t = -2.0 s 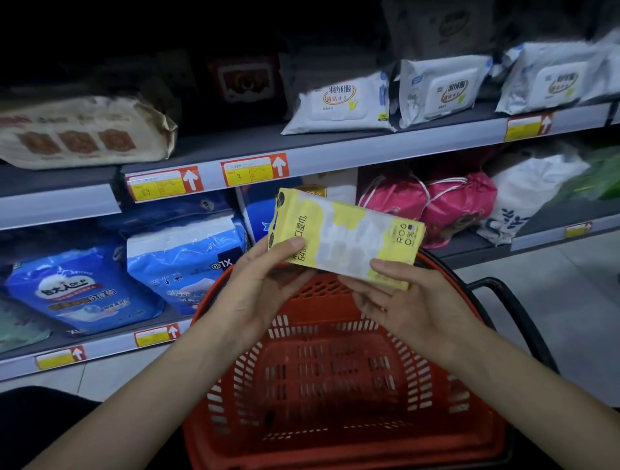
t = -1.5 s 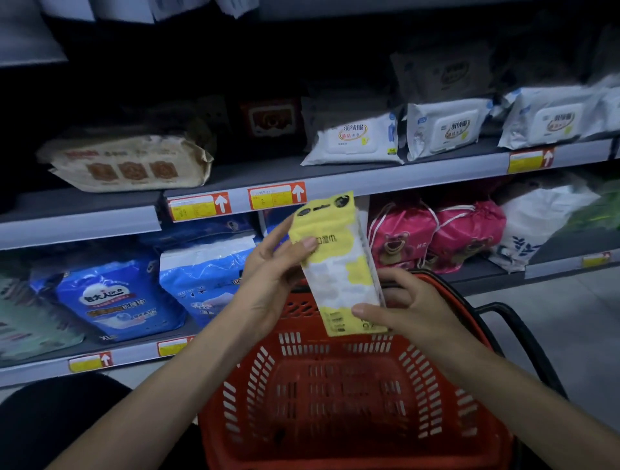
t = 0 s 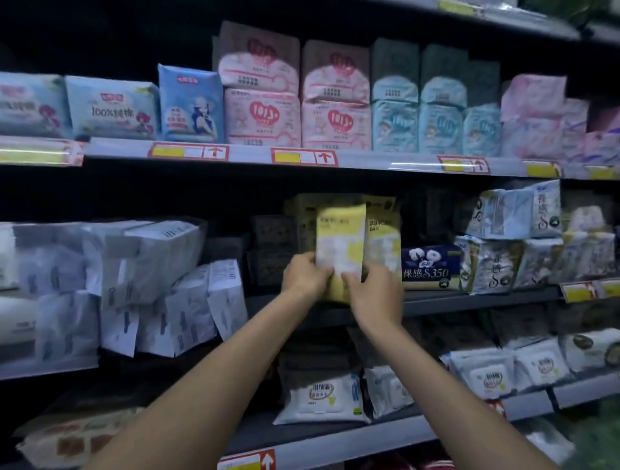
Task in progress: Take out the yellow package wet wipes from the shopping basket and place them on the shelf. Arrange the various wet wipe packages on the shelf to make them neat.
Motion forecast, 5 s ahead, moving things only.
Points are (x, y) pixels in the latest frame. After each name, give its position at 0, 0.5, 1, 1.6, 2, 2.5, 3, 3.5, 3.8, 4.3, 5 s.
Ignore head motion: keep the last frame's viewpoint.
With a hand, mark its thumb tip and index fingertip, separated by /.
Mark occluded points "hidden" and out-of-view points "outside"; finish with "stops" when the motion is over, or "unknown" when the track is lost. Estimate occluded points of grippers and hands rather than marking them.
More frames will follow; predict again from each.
white wet wipes pack: (8, 256) (8, 256) (8, 256) (8, 256) (8, 256) (3, 254) (12, 255) (6, 256) outside outside outside
white wet wipes pack: (15, 320) (15, 320) (15, 320) (15, 320) (51, 308) (75, 303) (87, 304) (65, 308) (58, 309) (54, 310) (29, 315)
left hand: (327, 266)/(328, 259) (322, 285)/(303, 265) (326, 290)/(294, 228) (29, 312)/(13, 201) outside outside outside outside outside outside outside
right hand: (343, 269)/(350, 270) (339, 289)/(362, 266) (310, 275)/(364, 212) (31, 291)/(148, 174) outside outside outside/(29, 266) outside/(12, 264) outside/(18, 271) outside/(30, 268) outside/(2, 267)

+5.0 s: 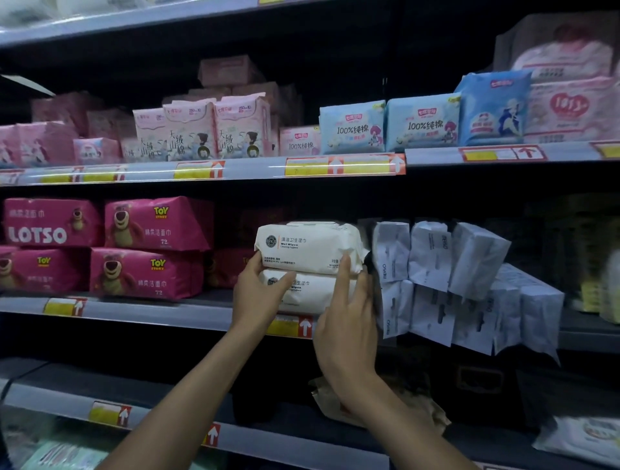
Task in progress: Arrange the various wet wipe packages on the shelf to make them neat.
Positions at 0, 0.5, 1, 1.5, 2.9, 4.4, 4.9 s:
bunch of three pale lavender wipe packs: (438, 258) (438, 258) (438, 258) (438, 258) (438, 258) (419, 247) (408, 246)
bunch of pale lavender wipe packs: (470, 314) (470, 314) (470, 314) (470, 314) (473, 308) (455, 305) (455, 305)
left hand: (291, 276)/(283, 255) (298, 280)/(279, 263) (284, 308)/(295, 260) (282, 304)/(296, 259) (467, 332)/(400, 279) (398, 247)/(382, 244) (384, 242)/(375, 252)
right hand: (323, 315)/(353, 256) (324, 320)/(356, 258) (342, 327)/(339, 275) (337, 319)/(336, 274) (514, 331)/(528, 284) (437, 255)/(454, 219) (428, 249)/(437, 227)

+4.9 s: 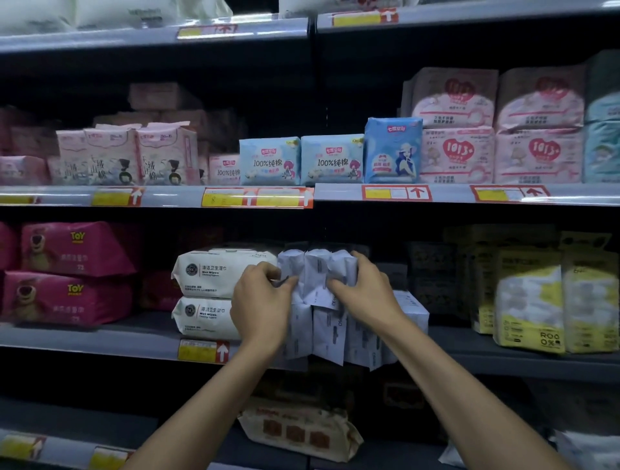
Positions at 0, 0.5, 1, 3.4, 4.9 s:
left hand: (292, 272)/(281, 282) (313, 314)/(301, 286) (344, 368)/(345, 317) (392, 329)/(384, 308) (357, 361)/(350, 313)
right hand: (331, 279)/(347, 257) (382, 283)/(397, 268) (384, 338)/(415, 313) (380, 263)/(388, 263) (419, 301)/(422, 292)

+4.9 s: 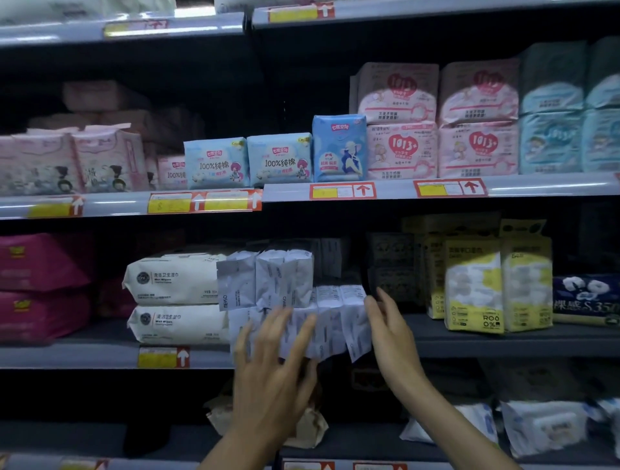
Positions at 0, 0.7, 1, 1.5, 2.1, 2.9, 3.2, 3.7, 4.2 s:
left hand: (310, 358)/(301, 312) (295, 338)/(264, 295) (286, 324)/(272, 282) (292, 314)/(280, 274) (296, 341)/(285, 293) (306, 343)/(296, 302) (307, 344)/(298, 302) (301, 348)/(290, 302) (307, 363)/(301, 314)
right hand: (368, 296)/(375, 285) (328, 315)/(365, 279) (311, 321)/(313, 279) (304, 310)/(304, 274) (351, 308)/(356, 278) (335, 267)/(345, 264) (340, 264)/(345, 248) (360, 280)/(363, 266) (335, 371)/(329, 323)

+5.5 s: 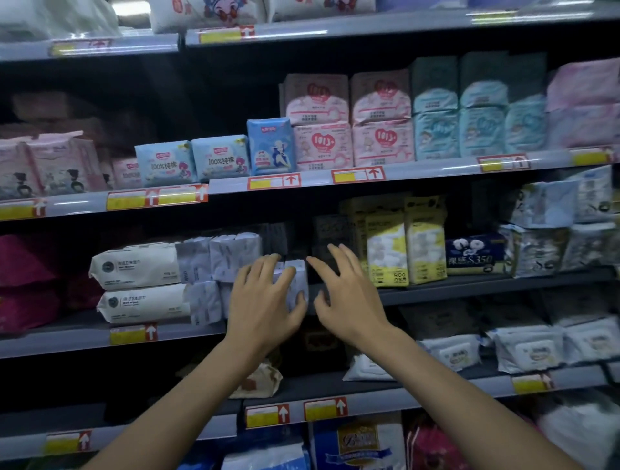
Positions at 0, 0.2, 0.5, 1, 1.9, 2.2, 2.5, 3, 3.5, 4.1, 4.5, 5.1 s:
yellow wet wipes pack: (387, 250) (387, 250) (386, 248) (381, 249) stops
yellow wet wipes pack: (426, 246) (426, 246) (424, 243) (421, 243) (417, 244) stops
left hand: (302, 294)/(291, 274) (341, 290)/(329, 265) (392, 275)/(370, 249) (398, 261)/(366, 254) (383, 263)/(359, 259) (384, 262)/(359, 257) (376, 274)/(350, 241) (374, 272)/(385, 239) (392, 263)/(367, 236) (382, 255)/(350, 250) (385, 256)/(366, 259) (381, 267)/(385, 233)
right hand: (325, 286)/(317, 251) (372, 282)/(366, 248) (424, 274)/(430, 247) (417, 262)/(434, 238) (409, 262)/(440, 232) (400, 262)/(428, 232) (419, 273)/(421, 235) (421, 272)/(409, 233) (419, 260)/(415, 232) (403, 270)/(421, 231) (404, 271)/(419, 230) (422, 269)/(412, 226)

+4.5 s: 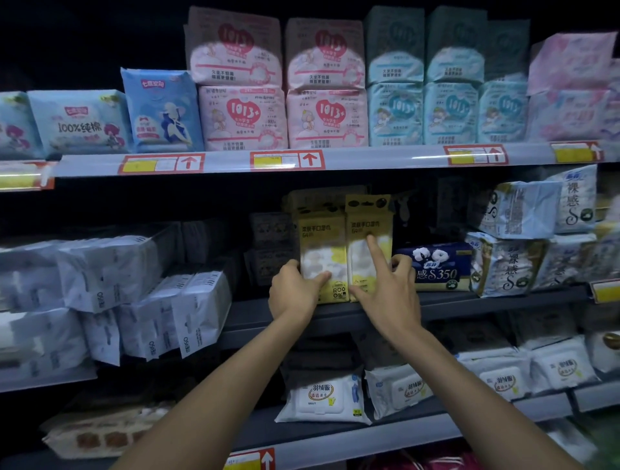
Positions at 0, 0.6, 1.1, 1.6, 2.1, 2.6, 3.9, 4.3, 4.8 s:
bunch of three pale lavender wipe packs: (85, 274) (85, 274) (85, 274) (85, 274) (85, 274) (96, 271) (69, 276) stops
left hand: (329, 269)/(306, 272) (324, 281)/(330, 238) (327, 276)/(331, 238) (315, 303)/(318, 257) (96, 323)/(72, 274) (110, 330)/(77, 272) outside outside outside
right hand: (352, 287)/(372, 236) (375, 285)/(363, 231) (390, 274)/(364, 227) (368, 298)/(345, 245) (167, 307)/(183, 249) (138, 337)/(140, 274) (37, 372)/(29, 328) outside outside

